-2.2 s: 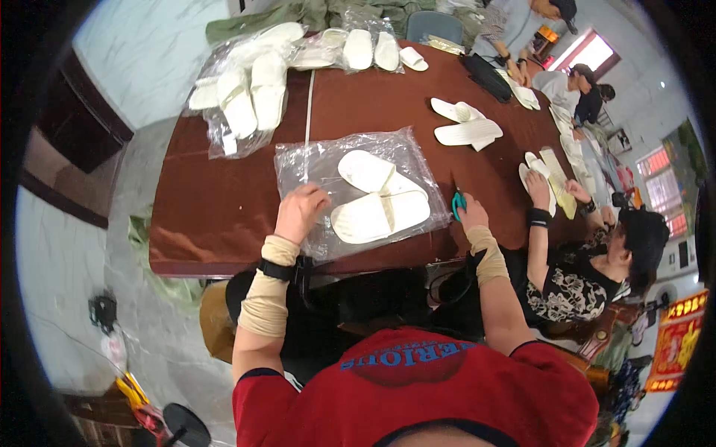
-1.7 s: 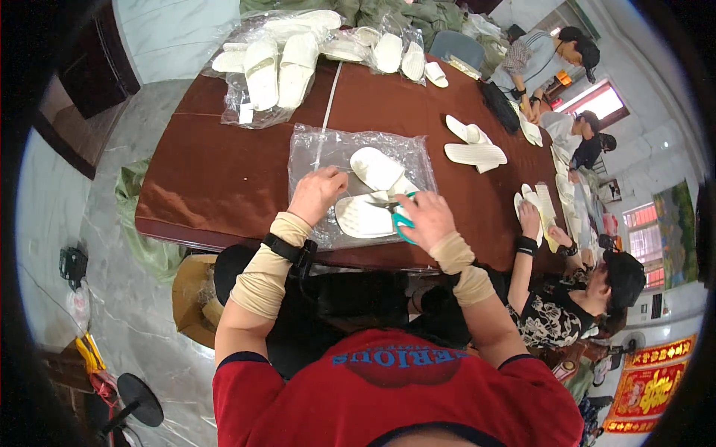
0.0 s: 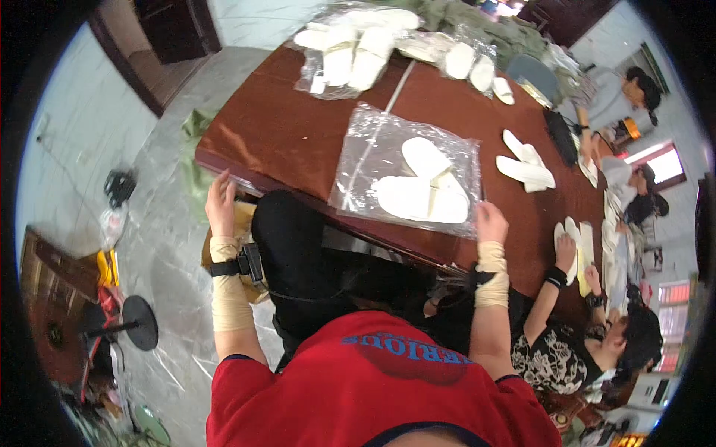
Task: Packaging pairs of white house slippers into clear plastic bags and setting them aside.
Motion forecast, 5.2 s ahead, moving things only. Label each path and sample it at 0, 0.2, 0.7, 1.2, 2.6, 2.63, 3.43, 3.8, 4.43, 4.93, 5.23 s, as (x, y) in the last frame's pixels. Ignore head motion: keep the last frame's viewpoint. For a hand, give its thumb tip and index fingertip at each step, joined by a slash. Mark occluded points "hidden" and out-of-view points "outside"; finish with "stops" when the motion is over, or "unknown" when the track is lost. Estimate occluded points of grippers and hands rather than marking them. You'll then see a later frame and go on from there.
pair of white slippers: (423, 186) (408, 183) (439, 190) (427, 172) (492, 171) stops
pair of white slippers: (355, 59) (355, 59) (355, 59) (355, 59) (329, 63) (340, 61) (396, 150) (399, 155) (394, 151) (401, 166) (394, 151)
clear plastic bag with label: (345, 67) (345, 67) (345, 67) (345, 67) (336, 58) (346, 56) (412, 156) (414, 165) (407, 159) (411, 165) (404, 164)
left hand: (228, 194)/(223, 182) (328, 154)/(331, 138) (370, 175)/(385, 155) (383, 182)/(394, 159) (384, 182)/(388, 162) (383, 183)/(387, 162) (388, 179)/(391, 161) (379, 183)/(383, 167) (377, 183)/(378, 165) (351, 149)/(349, 146) (348, 177)/(348, 179)
right hand: (471, 206)/(474, 202) (417, 195)/(419, 188) (451, 215)/(462, 216) (430, 189)/(437, 176) (386, 29)/(382, 32) (397, 22)/(392, 24) (499, 118)/(498, 114) (470, 179)/(462, 177) (407, 169)/(400, 152) (415, 163)/(411, 150) (407, 159)/(403, 151)

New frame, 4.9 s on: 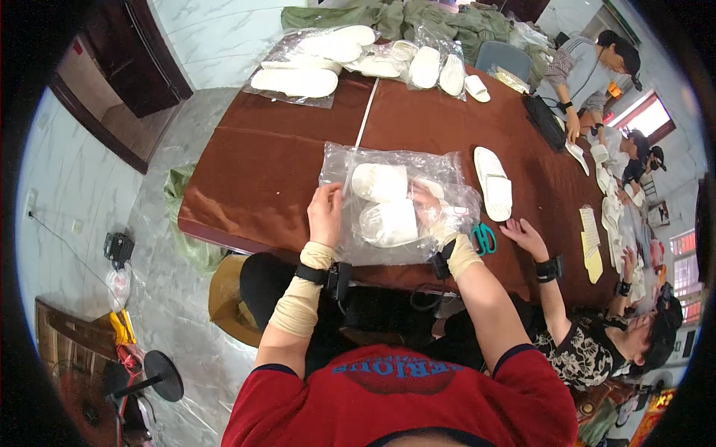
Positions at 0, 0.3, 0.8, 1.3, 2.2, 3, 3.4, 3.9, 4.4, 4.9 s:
pair of white slippers: (392, 203) (380, 194) (377, 201) (400, 196) (426, 196) (367, 211) (354, 209) (357, 210) (360, 209) (365, 207)
clear plastic bag with label: (401, 203) (393, 204) (386, 212) (404, 204) (393, 206) (424, 205) (405, 199) (407, 201) (396, 190) (408, 197)
left hand: (338, 193)/(337, 190) (340, 223)/(340, 224) (321, 224)/(318, 223) (308, 228)/(307, 218) (358, 223)/(347, 189) (345, 227)/(339, 201) (342, 226)/(333, 199) (344, 224)/(337, 197) (346, 223)/(339, 197) (346, 218)/(338, 193)
right hand: (409, 192)/(403, 179) (398, 191)/(394, 182) (400, 198)/(394, 189) (410, 199)/(404, 186) (427, 196)/(422, 191) (365, 203)/(366, 193) (451, 221)/(453, 219) (425, 230)/(433, 221) (429, 217)/(443, 209) (449, 215)/(451, 214)

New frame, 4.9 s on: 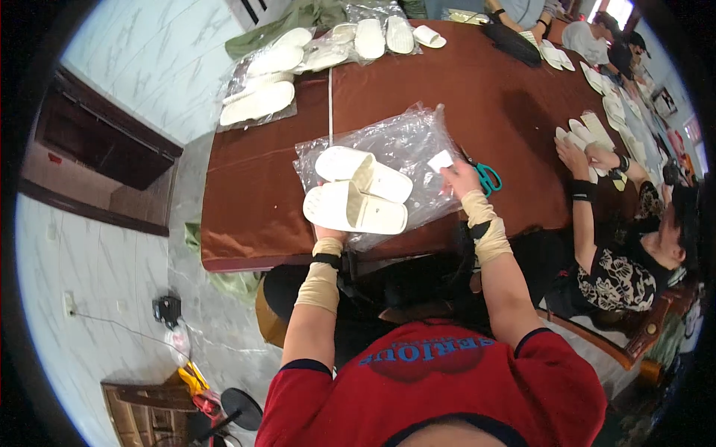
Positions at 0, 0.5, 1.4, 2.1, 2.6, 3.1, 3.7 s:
pair of white slippers: (358, 191) (353, 193) (447, 139) (495, 122) stops
clear plastic bag with label: (394, 168) (381, 176) stops
bagged pair of white slippers: (257, 101) (257, 101) (257, 101) (257, 101) (257, 101) (250, 109) (262, 132)
right hand: (439, 169)/(443, 168) (360, 201)/(361, 185) (441, 139)/(438, 131) (437, 155)/(433, 139) (432, 189)/(426, 165) unknown

